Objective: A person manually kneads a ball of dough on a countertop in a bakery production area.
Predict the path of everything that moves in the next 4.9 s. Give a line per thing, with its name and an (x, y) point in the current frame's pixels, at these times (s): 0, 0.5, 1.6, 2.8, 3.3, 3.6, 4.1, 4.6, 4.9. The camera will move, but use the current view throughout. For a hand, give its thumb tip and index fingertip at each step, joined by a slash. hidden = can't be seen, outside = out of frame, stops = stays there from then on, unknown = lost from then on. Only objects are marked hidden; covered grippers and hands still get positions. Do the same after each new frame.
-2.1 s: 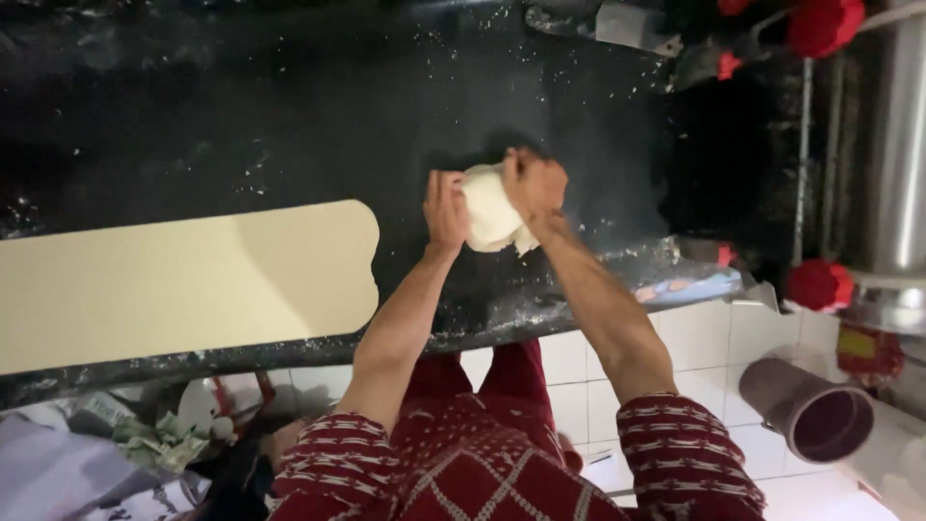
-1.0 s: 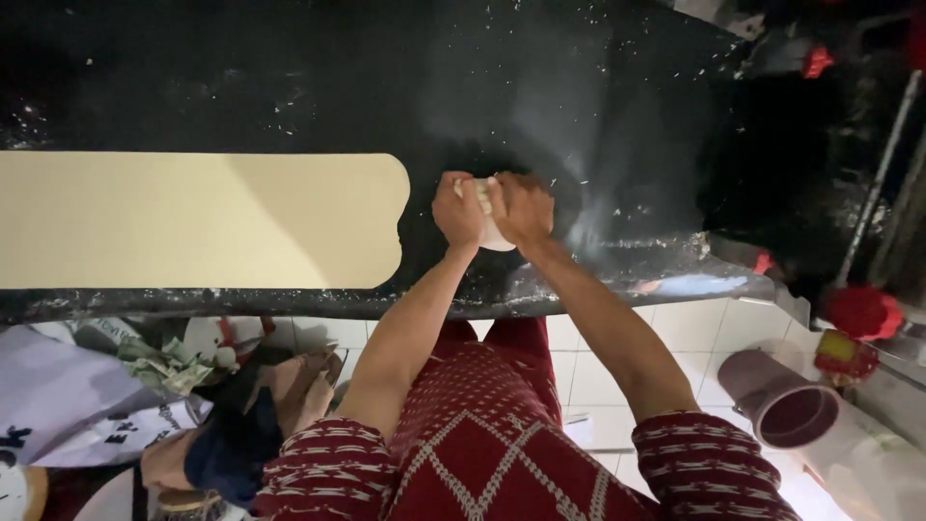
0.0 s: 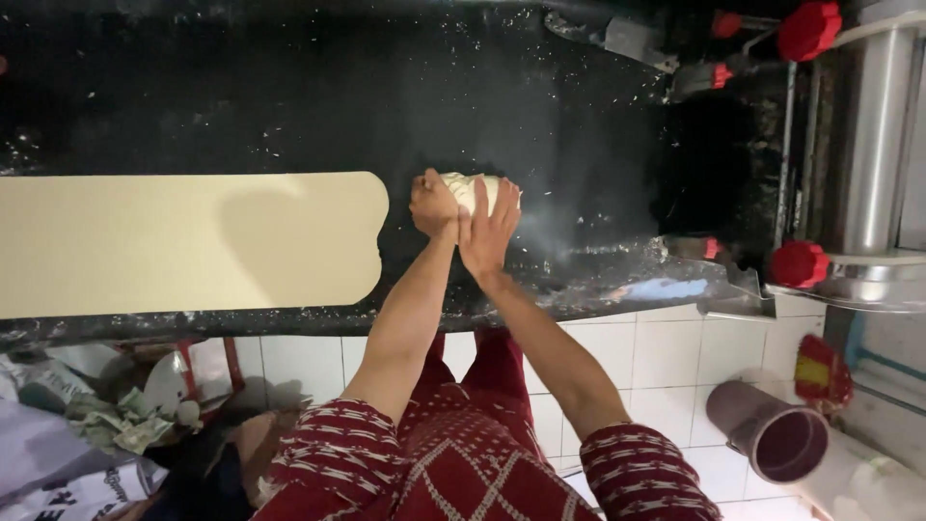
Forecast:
pale dough ball: (469, 195) (474, 186) (551, 191) (533, 180) (538, 175) (526, 163) (523, 155) (497, 200) (496, 200)
left hand: (432, 177)/(436, 181) (469, 177)/(447, 156) (563, 204)/(550, 182) (519, 134)/(516, 151) (539, 185)/(534, 150) (523, 158)/(521, 135) (507, 124)/(503, 129) (479, 158)/(470, 173) (483, 164)/(472, 183)
right hand: (466, 204)/(479, 178) (485, 160)/(490, 152) (572, 181)/(559, 165) (561, 139)/(553, 141) (547, 150)/(556, 139) (539, 135)/(543, 129) (545, 107)/(546, 119) (512, 170)/(522, 152) (503, 186)/(515, 162)

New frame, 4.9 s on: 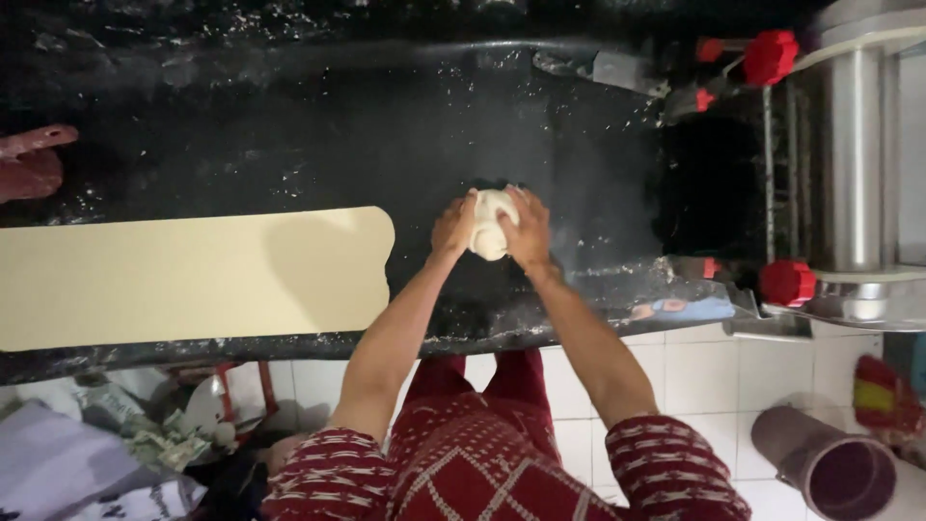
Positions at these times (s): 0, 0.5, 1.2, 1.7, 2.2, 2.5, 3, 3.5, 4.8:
pale dough ball: (491, 224) (502, 202) (507, 189) (526, 231) (528, 218) (524, 206) (519, 202) (513, 228) (521, 213)
left hand: (474, 191)/(469, 208) (477, 188)/(481, 176) (480, 157)/(477, 169) (499, 200)/(496, 203) (510, 194)/(502, 184) (498, 192)/(501, 182) (486, 186)/(493, 179) (478, 200)/(483, 201) (492, 201)/(501, 198)
right hand: (496, 210)/(507, 187) (511, 186)/(514, 170) (539, 167)/(531, 167) (552, 209)/(544, 202) (554, 188)/(542, 185) (551, 180)/(541, 177) (554, 176)/(541, 176) (553, 205)/(536, 201) (548, 200)/(547, 197)

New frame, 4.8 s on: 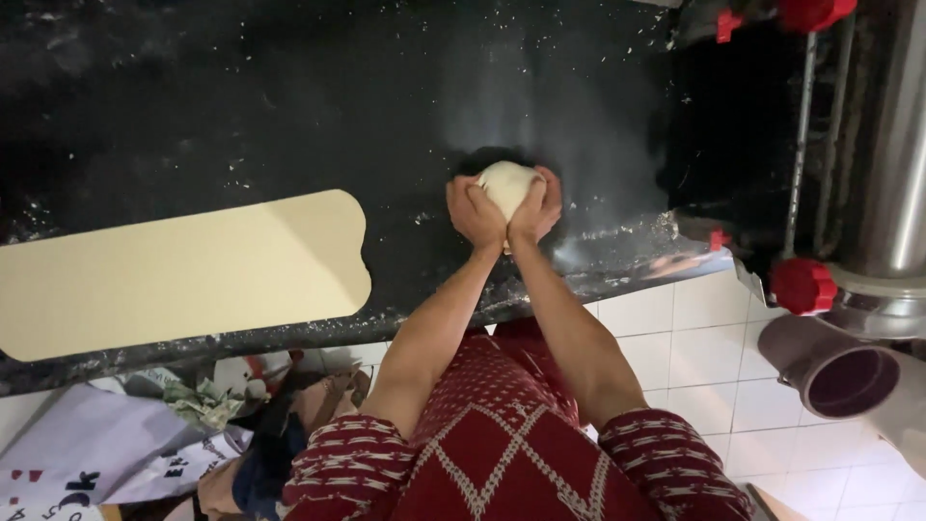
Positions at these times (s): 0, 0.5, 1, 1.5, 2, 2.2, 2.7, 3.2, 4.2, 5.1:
pale dough ball: (506, 195) (506, 212) (495, 240) (486, 215) (482, 215) (484, 230) (489, 243) (488, 220) (471, 211) (469, 207)
left hand: (471, 186)/(481, 181) (469, 195)/(473, 206) (462, 229)/(461, 224) (448, 222)/(456, 219) (442, 228)/(455, 223) (439, 235)/(448, 225) (492, 228)/(454, 234) (478, 199)/(460, 201) (455, 186)/(448, 174) (450, 165)/(448, 166)
right hand: (538, 175)/(537, 167) (543, 205)/(536, 193) (528, 212)/(538, 202) (515, 193)/(514, 190) (518, 196)/(514, 202) (517, 224)/(514, 231) (501, 246)/(528, 224) (491, 209)/(519, 187) (483, 218)/(496, 210) (489, 179)/(488, 172)

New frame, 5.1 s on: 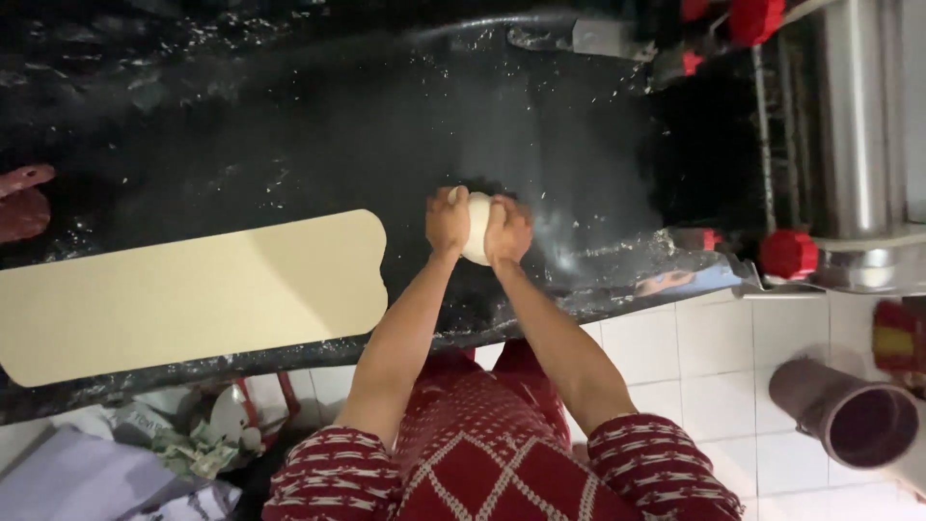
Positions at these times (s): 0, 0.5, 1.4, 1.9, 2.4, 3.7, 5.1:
pale dough ball: (477, 227) (482, 218) (473, 209) (480, 183) (489, 171) (502, 163) (497, 211)
left hand: (461, 187)/(458, 192) (450, 186)/(452, 195) (459, 199)/(442, 181) (452, 167)/(458, 164) (448, 154)/(454, 162) (473, 153)/(476, 149) (495, 199)/(488, 179)
right hand: (496, 200)/(494, 197) (506, 186)/(504, 191) (474, 211)/(501, 181) (489, 166)/(499, 158) (515, 140)/(509, 143) (522, 121)/(520, 136) (502, 198)/(519, 180)

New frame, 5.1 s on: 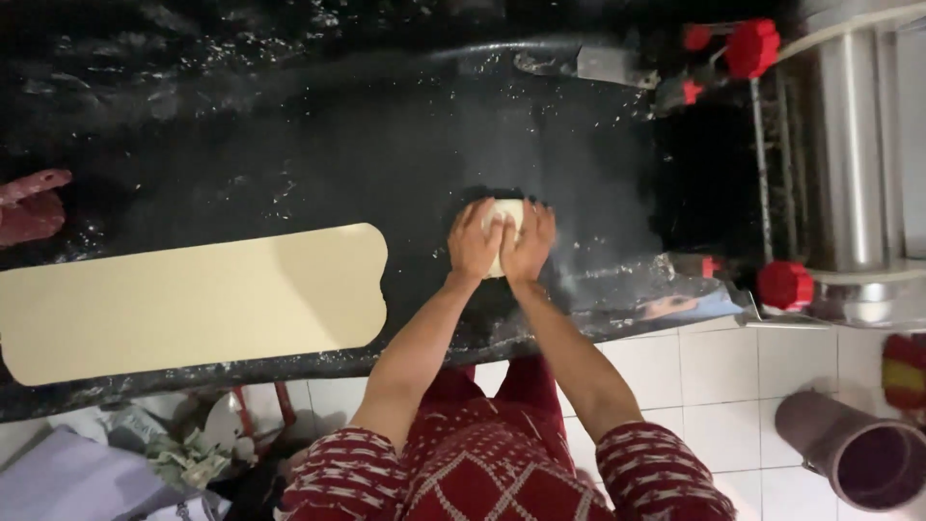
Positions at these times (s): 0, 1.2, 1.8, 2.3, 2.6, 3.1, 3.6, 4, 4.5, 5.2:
pale dough ball: (501, 234) (494, 256) (518, 234) (521, 224) (520, 219) (509, 245) (504, 223) (505, 194) (510, 186) (497, 236)
left hand: (499, 222)/(493, 202) (473, 243)/(470, 234) (516, 206)/(505, 199) (506, 190)/(506, 194) (497, 187)/(499, 189) (495, 228)/(492, 220) (499, 231)/(482, 204) (490, 187)/(484, 163) (486, 173)/(484, 165) (481, 207)/(474, 197)
right hand: (507, 221)/(524, 204) (520, 214)/(506, 212) (530, 204)/(526, 200) (534, 190)/(531, 191) (536, 183)/(536, 188) (526, 232)/(524, 217) (510, 221)/(529, 201) (521, 173)/(530, 171) (533, 153)/(541, 154) (501, 214)/(506, 206)

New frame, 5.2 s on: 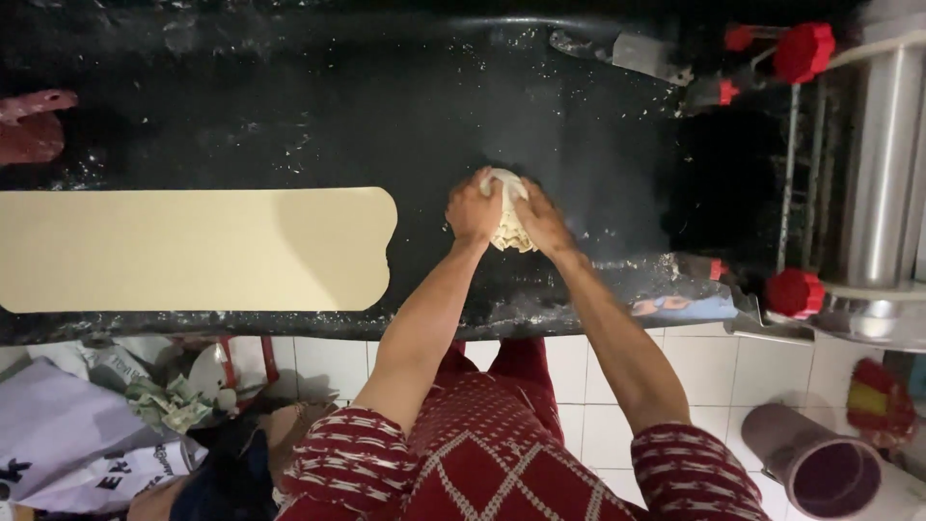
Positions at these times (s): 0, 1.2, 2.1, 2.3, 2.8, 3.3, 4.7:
pale dough ball: (508, 210) (503, 187) (505, 203) (507, 192) (519, 181) (516, 173) (494, 210)
left hand: (494, 178)/(488, 168) (495, 192)/(474, 149) (489, 152)/(489, 163) (496, 133)/(496, 150) (520, 155)/(501, 131) (521, 162)/(506, 123) (512, 247)/(496, 193)
right hand: (516, 186)/(521, 180) (536, 146)/(538, 161) (515, 168)/(522, 169) (528, 157)/(530, 165) (542, 140)/(546, 158) (533, 152)/(538, 140) (513, 179)/(522, 188)

